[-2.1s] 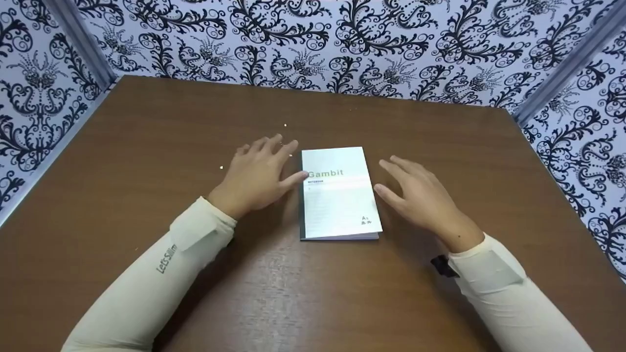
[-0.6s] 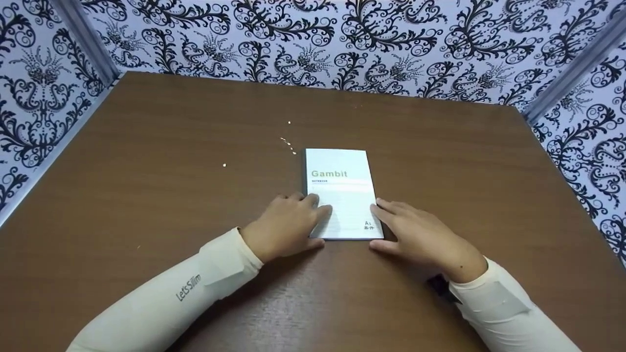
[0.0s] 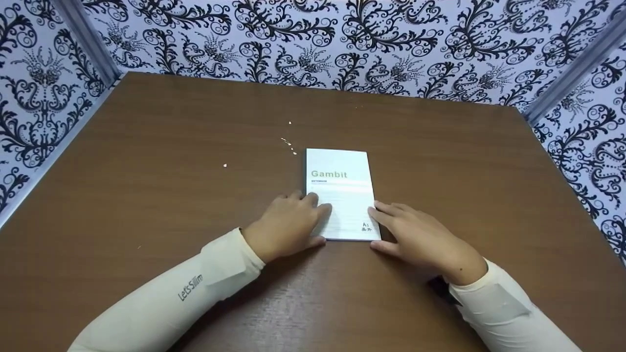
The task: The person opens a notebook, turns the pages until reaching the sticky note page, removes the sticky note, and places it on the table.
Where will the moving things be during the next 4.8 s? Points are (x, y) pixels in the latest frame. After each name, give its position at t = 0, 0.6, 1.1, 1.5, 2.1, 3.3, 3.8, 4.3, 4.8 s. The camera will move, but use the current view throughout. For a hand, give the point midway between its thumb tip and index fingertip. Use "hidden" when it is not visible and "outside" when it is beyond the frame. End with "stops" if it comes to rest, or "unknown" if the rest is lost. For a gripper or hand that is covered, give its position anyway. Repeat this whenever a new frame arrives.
white Gambit notebook: (340, 194) (342, 194) (344, 190) (344, 192) (344, 190) (344, 193) (338, 193) (333, 192) (316, 188)
left hand: (325, 230) (327, 224) (333, 220) (334, 219) (333, 218) (347, 190) (339, 184) (317, 184) (295, 183)

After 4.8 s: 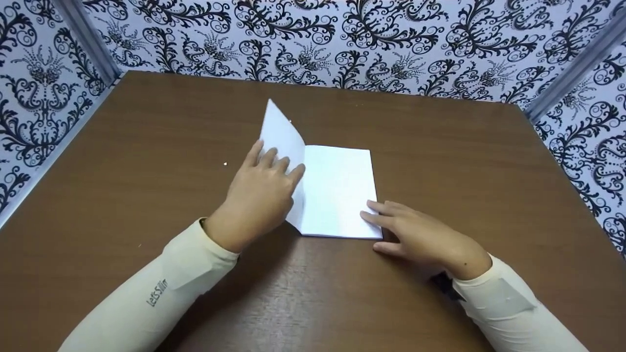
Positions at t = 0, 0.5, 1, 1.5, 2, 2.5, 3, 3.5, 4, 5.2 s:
white Gambit notebook: (316, 186) (307, 187) (306, 188) (304, 190) (304, 189) (304, 189) (304, 188) (304, 188) (306, 178) (307, 186)
left hand: (295, 180) (297, 191) (304, 209) (313, 220) (317, 222) (320, 220) (320, 217) (316, 214) (316, 207) (271, 179)

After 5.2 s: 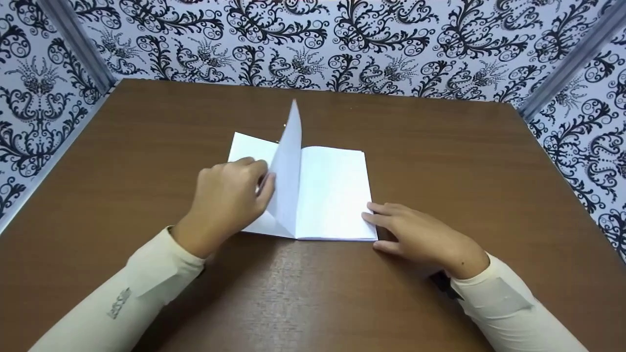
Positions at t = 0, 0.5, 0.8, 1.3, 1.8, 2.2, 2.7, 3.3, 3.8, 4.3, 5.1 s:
left hand: (265, 184) (236, 198) (229, 206) (227, 213) (229, 216) (230, 210) (279, 202) (324, 225) (323, 226) (319, 221) (322, 208)

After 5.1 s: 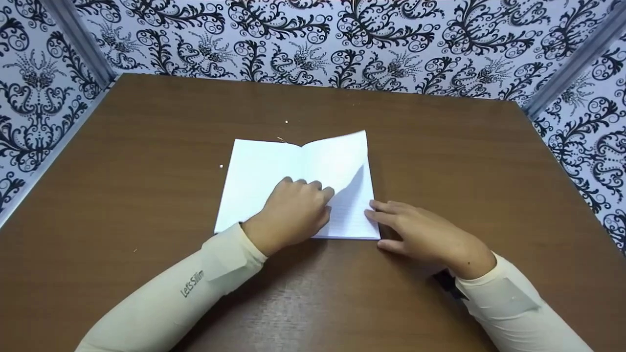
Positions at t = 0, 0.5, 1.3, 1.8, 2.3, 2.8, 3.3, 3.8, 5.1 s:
left hand: (324, 206) (334, 180) (326, 163) (311, 160) (289, 164) (264, 172) (242, 189) (239, 197) (238, 208)

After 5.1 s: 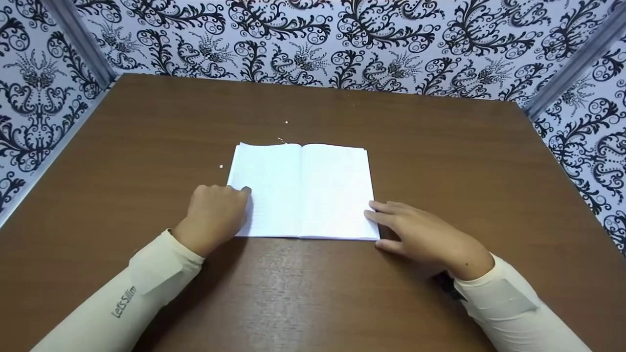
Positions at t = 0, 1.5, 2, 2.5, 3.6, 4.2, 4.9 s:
left hand: (238, 209) (330, 219) (329, 218) (327, 217) (331, 207) (334, 171) (293, 162)

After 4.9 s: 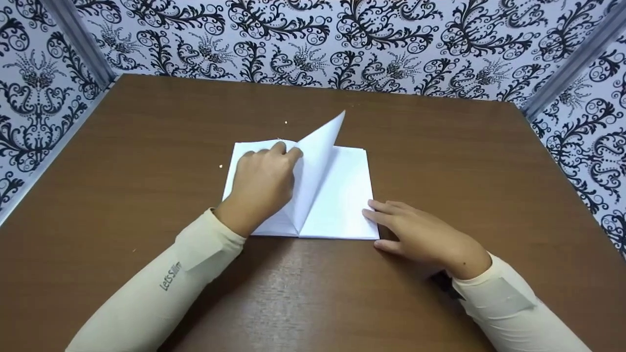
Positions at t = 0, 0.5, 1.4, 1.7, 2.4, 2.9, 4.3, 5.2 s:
left hand: (292, 162) (256, 179) (242, 202) (243, 204) (246, 209) (295, 191) (329, 221) (325, 221)

